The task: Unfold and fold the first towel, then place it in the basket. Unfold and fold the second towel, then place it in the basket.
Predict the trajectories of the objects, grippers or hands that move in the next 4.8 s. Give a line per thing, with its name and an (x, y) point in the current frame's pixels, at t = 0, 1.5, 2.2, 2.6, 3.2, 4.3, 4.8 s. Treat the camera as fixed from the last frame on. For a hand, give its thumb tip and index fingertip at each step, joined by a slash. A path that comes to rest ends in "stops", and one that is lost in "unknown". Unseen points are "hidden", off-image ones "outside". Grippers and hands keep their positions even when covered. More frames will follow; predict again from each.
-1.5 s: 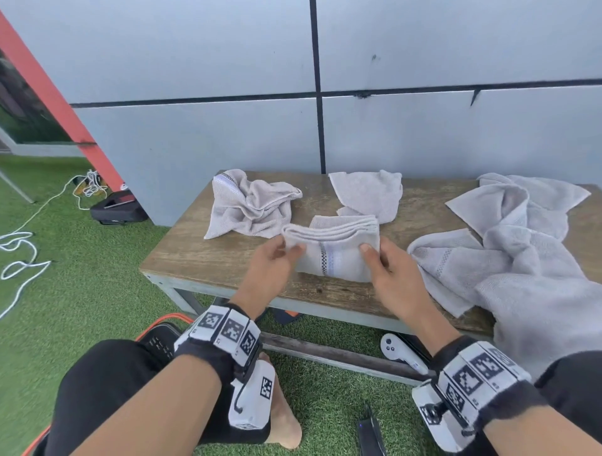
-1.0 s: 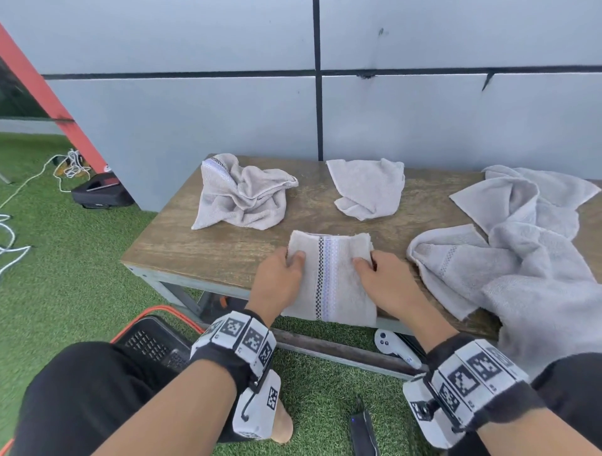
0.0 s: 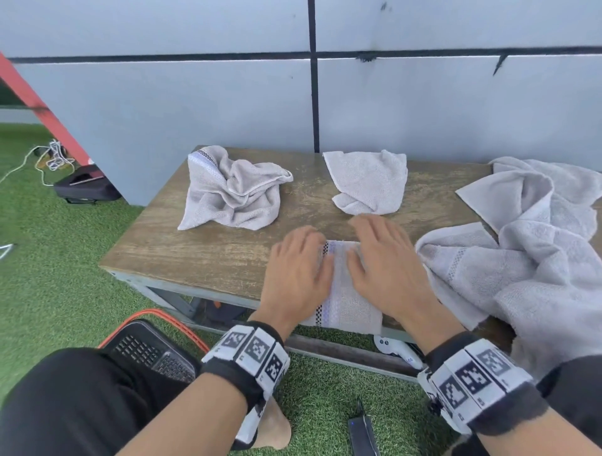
light grey towel with checkered stripe: (339, 285) (342, 268) (158, 223) outside (75, 415) (100, 440) (91, 437)
left hand: (329, 252)/(323, 243) (330, 262)/(301, 254) (161, 213)/(159, 185) outside (67, 433)/(44, 432) (96, 447)/(87, 451) (63, 388)/(67, 399)
right hand: (352, 251)/(353, 230) (348, 279)/(362, 244) (204, 249)/(212, 197) (25, 267)/(43, 207) (106, 397)/(93, 389) (117, 423)/(125, 417) (58, 359)/(62, 361)

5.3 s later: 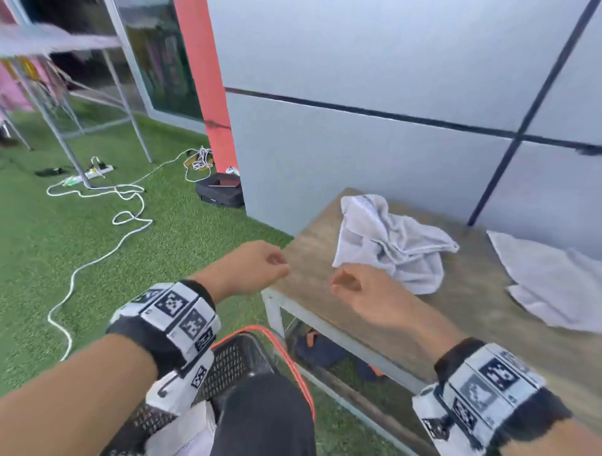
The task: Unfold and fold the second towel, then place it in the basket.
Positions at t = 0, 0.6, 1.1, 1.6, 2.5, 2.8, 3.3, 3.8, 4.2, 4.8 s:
light grey towel with checkered stripe: (390, 243) (384, 238) (389, 251) (423, 263) (473, 269) (500, 284) (520, 316) (519, 325) (495, 313) (507, 275)
left hand: (291, 266)/(290, 269) (385, 261)/(380, 249) (398, 249)/(400, 258) (462, 224)/(455, 226) outside outside outside outside outside (509, 230)/(492, 238)
right hand: (330, 287)/(325, 288) (390, 272)/(379, 272) (424, 271)/(415, 266) (532, 226)/(535, 249) outside outside outside outside outside outside

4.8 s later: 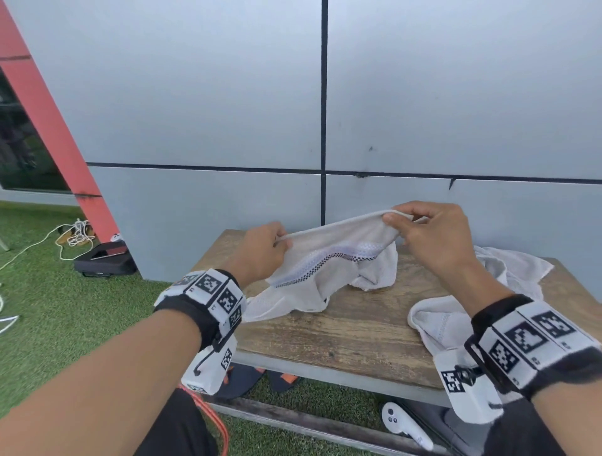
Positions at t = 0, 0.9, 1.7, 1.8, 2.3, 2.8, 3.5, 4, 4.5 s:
light grey towel with checkered stripe: (325, 265) (305, 317) (297, 237) (294, 211) (289, 192) (292, 189) (292, 216) (290, 251) (300, 308)
left hand: (289, 237)/(283, 244) (261, 282)/(242, 291) (277, 221)/(267, 229) (272, 197)/(261, 204) (247, 176)/(242, 172) (245, 158)/(242, 162) (233, 204)/(226, 213) (219, 236)/(214, 248) (233, 302)/(228, 316)
right hand: (386, 213)/(385, 215) (364, 274)/(370, 284) (311, 221)/(311, 225) (316, 197)/(317, 203) (332, 169)/(332, 176) (340, 162)/(339, 162) (351, 207)/(351, 214) (373, 244)/(371, 252) (375, 307)/(368, 315)

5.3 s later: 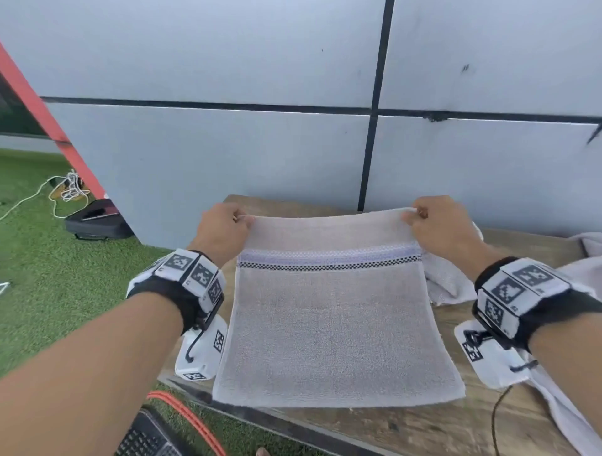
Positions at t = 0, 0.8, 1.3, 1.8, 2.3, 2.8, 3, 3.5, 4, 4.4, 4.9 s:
light grey towel with checkered stripe: (334, 310) (338, 314) (354, 345) (363, 343) (363, 341) (362, 343) (360, 342) (358, 343) (362, 346) (363, 353) (371, 356)
left hand: (248, 217)/(246, 228) (302, 243)/(296, 224) (413, 307)/(406, 297) (411, 288)/(401, 288) (419, 284)/(410, 286) (412, 288)/(403, 292) (413, 289)/(398, 296) (414, 291)/(401, 298) (393, 309)/(383, 315) (315, 312)/(309, 318) (296, 355)/(295, 348)
right hand: (410, 214)/(425, 227) (374, 238)/(373, 233) (423, 307)/(418, 289) (424, 286)/(420, 275) (431, 283)/(430, 277) (425, 286)/(424, 280) (423, 283)/(420, 279) (417, 286)/(410, 279) (415, 289)/(414, 282) (433, 282)/(433, 278) (449, 283)/(447, 280)

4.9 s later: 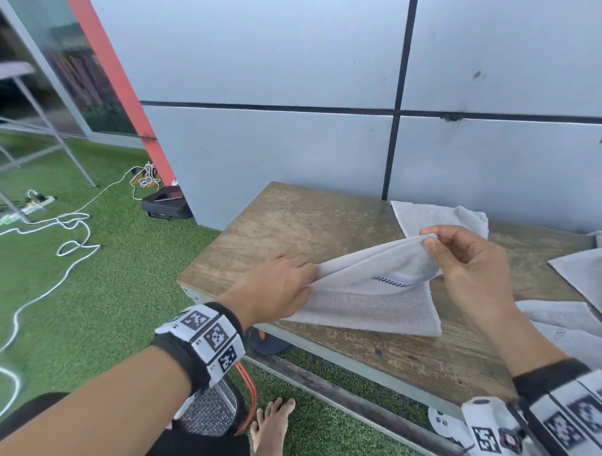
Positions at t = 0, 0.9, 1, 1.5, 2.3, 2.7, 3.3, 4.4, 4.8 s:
light grey towel with checkered stripe: (362, 290) (360, 293) (360, 293) (358, 296) (349, 297) (342, 259) (340, 167) (338, 300) (340, 300)
left hand: (308, 288)/(308, 283) (286, 300)/(283, 301) (286, 295)/(279, 298) (272, 305)/(271, 307) (264, 290)/(268, 282) (244, 201)/(245, 201) (205, 127)/(212, 123) (262, 255)/(262, 261) (268, 259)/(269, 264)
right hand: (427, 239)/(422, 233) (440, 246)/(434, 244) (441, 246)/(436, 244) (441, 249)/(435, 247) (441, 255)/(434, 253) (447, 187)/(443, 187) (503, 114)/(496, 112) (425, 269)/(418, 277) (419, 267)/(417, 274)

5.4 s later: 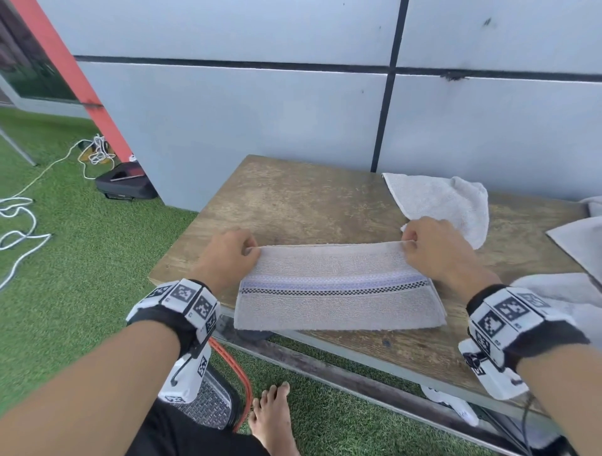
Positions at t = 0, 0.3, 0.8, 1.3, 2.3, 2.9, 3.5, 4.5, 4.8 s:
light grey towel with checkered stripe: (337, 287) (338, 291) (342, 239) (352, 298) (353, 306) (353, 292) (350, 293) (342, 276) (340, 300)
left hand: (257, 248)/(252, 253) (256, 256)/(254, 257) (240, 210)/(234, 211) (258, 318)/(249, 311) (248, 311)/(236, 330) (345, 276)/(349, 254) (338, 279)/(333, 248) (315, 282)/(299, 256) (300, 296)/(283, 285)
right hand: (409, 243)/(406, 251) (408, 246)/(408, 243) (452, 203)/(448, 200) (460, 335)/(460, 317) (469, 316)/(499, 336) (361, 283)/(359, 251) (389, 281)/(389, 250) (402, 234)/(407, 224) (364, 244)/(360, 234)

